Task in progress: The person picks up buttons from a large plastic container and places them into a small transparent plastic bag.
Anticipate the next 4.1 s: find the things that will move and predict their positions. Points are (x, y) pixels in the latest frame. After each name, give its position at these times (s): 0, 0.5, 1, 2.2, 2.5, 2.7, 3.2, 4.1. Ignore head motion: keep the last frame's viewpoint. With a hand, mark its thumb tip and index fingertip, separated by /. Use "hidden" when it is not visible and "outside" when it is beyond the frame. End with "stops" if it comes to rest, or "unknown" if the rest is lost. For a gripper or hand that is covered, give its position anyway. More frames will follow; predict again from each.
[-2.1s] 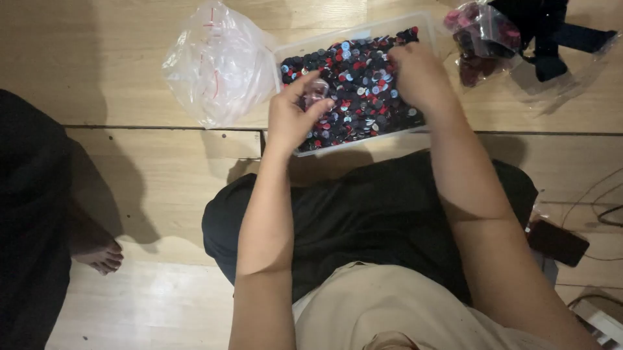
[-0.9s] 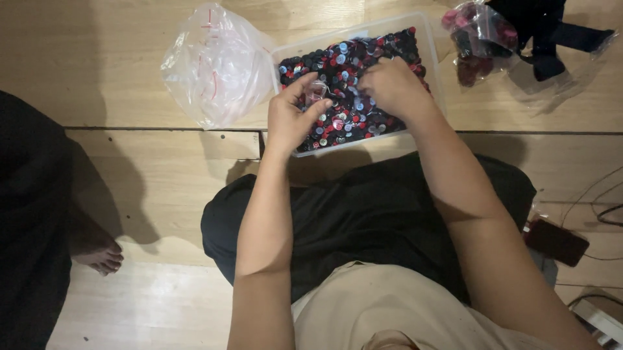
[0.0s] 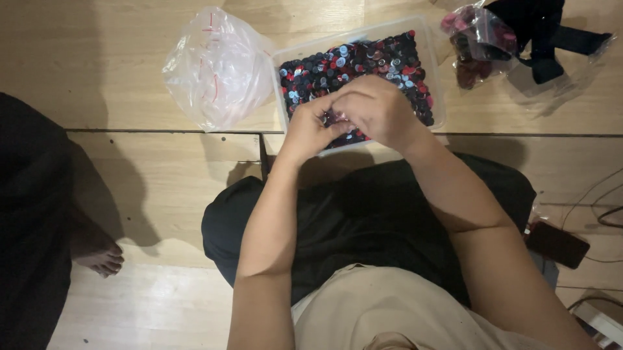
small clear bag of red buttons: (335, 118) (299, 89) (322, 99) (328, 97) (362, 94) (369, 99) (356, 102) (484, 32)
left hand: (353, 129)/(349, 95) (316, 98)/(300, 71) (336, 110)/(324, 80) (317, 90)/(314, 76) (354, 89)/(350, 78) (360, 94)/(362, 91) (344, 101)/(349, 102) (186, 82)/(190, 71)
right hand: (336, 107)/(333, 111) (339, 129)/(337, 127) (375, 86)/(372, 80) (331, 98)/(329, 94) (358, 85)/(359, 85) (367, 90)/(367, 92) (347, 92)/(347, 98) (369, 77)/(370, 71)

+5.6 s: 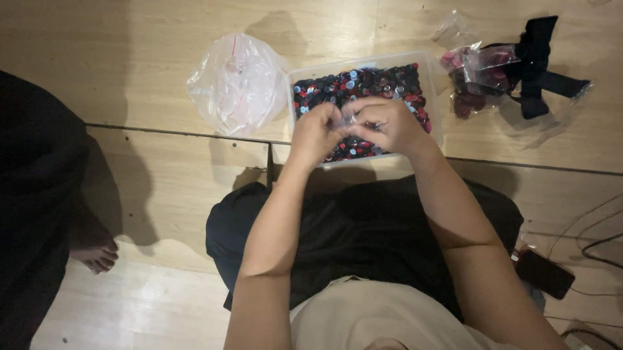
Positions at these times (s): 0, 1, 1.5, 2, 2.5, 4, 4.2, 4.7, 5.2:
small clear bag for dark buttons: (344, 122) (288, 100) (305, 103) (312, 106) (329, 116) (342, 120) (331, 113) (342, 122) (308, 102)
left hand: (348, 131)/(340, 124) (311, 107)/(296, 84) (323, 112)/(312, 89) (329, 115)/(318, 91) (345, 128)/(335, 102) (358, 134)/(351, 106) (347, 128)/(337, 101) (354, 137)/(348, 109) (326, 112)/(315, 88)
right hand: (346, 129)/(354, 127) (325, 156)/(304, 146) (384, 126)/(372, 123) (340, 129)/(332, 124) (396, 98)/(389, 91) (372, 104)/(368, 105) (369, 120)/(369, 118) (360, 109)/(355, 110) (365, 114)/(364, 113)

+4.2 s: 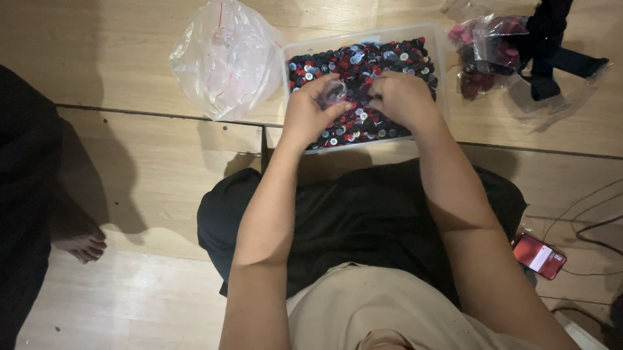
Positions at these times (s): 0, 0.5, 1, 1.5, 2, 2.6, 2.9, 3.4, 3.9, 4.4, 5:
small clear bag for dark buttons: (333, 93) (345, 103) (309, 81) (347, 106) (307, 79) (311, 81) (311, 85) (318, 89) (320, 89) (320, 90) (344, 102)
left hand: (350, 110)/(341, 80) (358, 120)/(352, 88) (328, 92)/(316, 64) (365, 124)/(359, 92) (327, 88)/(314, 62) (329, 93)/(316, 65) (332, 95)/(318, 67) (337, 101)/(324, 71) (339, 101)/(327, 71) (339, 102)/(327, 73) (359, 116)/(359, 94)
right hand: (373, 101)/(374, 98) (367, 89)/(361, 90) (369, 94)/(367, 93) (360, 100)/(350, 102) (402, 99)/(392, 70) (351, 97)/(341, 82) (372, 101)/(362, 99) (392, 85)/(384, 83) (356, 99)/(345, 92) (368, 94)/(366, 92) (356, 92)/(343, 85)

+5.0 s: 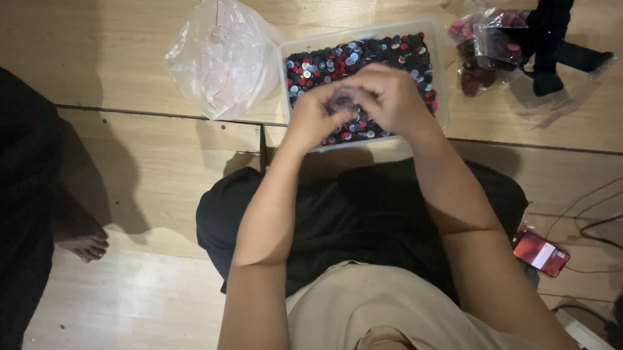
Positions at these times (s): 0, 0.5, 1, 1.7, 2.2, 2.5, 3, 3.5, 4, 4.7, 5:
small clear bag for dark buttons: (342, 101) (298, 72) (294, 71) (287, 70) (304, 74) (309, 79) (326, 91) (299, 74) (337, 97) (293, 69) (315, 79)
left hand: (357, 115)/(356, 93) (315, 78)/(302, 54) (313, 80)/(297, 54) (307, 76)/(291, 49) (324, 84)/(310, 57) (327, 90)/(314, 61) (341, 102)/(334, 69) (318, 84)/(305, 56) (351, 112)/(346, 81) (312, 75)/(298, 51) (333, 90)/(322, 63)
right hand: (353, 91)/(340, 84) (330, 129)/(301, 131) (388, 109)/(376, 112) (332, 122)/(313, 112) (338, 117)/(345, 120) (349, 112)/(354, 119) (345, 84)/(335, 78) (335, 122)/(331, 126) (348, 92)/(342, 91) (349, 80)/(349, 89) (370, 101)/(375, 100)

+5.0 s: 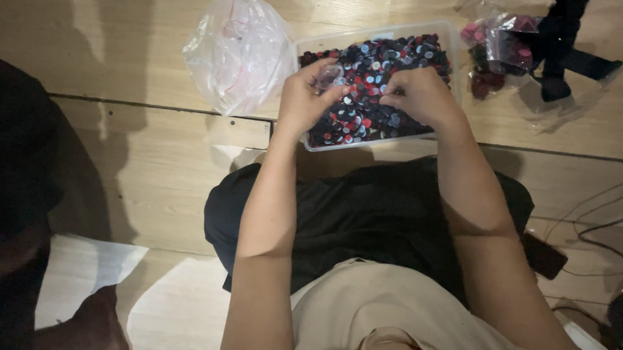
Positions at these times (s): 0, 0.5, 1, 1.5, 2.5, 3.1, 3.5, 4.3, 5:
small clear bag for dark buttons: (329, 78) (342, 90) (292, 60) (315, 72) (313, 71) (318, 72) (317, 72) (354, 92) (320, 71)
left hand: (348, 89)/(337, 61) (359, 103)/(355, 82) (312, 64)/(296, 41) (333, 79)/(320, 55) (333, 78)/(320, 54) (338, 80)/(326, 56) (337, 79)/(325, 55) (372, 105)/(368, 84) (338, 78)/(327, 54)
right hand: (382, 101)/(387, 100) (363, 86)/(354, 87) (323, 109)/(306, 78) (427, 101)/(411, 104) (399, 84)/(387, 83) (396, 83)/(382, 84) (367, 72)/(367, 90) (396, 73)/(387, 73) (354, 124)/(336, 130)

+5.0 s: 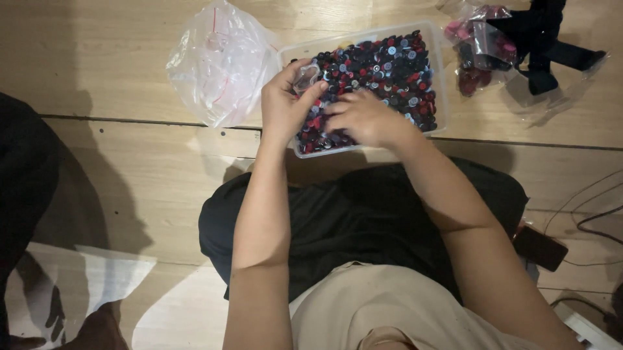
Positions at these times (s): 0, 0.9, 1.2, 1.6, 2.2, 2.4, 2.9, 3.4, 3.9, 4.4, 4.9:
small clear bag for dark buttons: (306, 78) (303, 78) (304, 78) (307, 79) (331, 93) (337, 99) (338, 99) (318, 81) (334, 91) (331, 92) (338, 90)
left hand: (324, 84)/(312, 61) (323, 84)/(309, 62) (322, 85)/(309, 62) (326, 87)/(314, 63) (348, 105)/(338, 76) (352, 110)/(345, 81) (349, 107)/(346, 86) (333, 88)/(323, 69) (348, 102)/(338, 78) (339, 86)/(324, 93) (327, 79)/(328, 83)
right hand: (344, 128)/(326, 135) (355, 117)/(351, 118) (389, 76)/(383, 75) (378, 82)/(377, 87) (359, 80)/(363, 86) (346, 91)/(341, 91) (350, 91)/(338, 87) (350, 95)/(349, 96) (357, 75)/(348, 75) (331, 122)/(330, 80) (350, 79)/(343, 64)

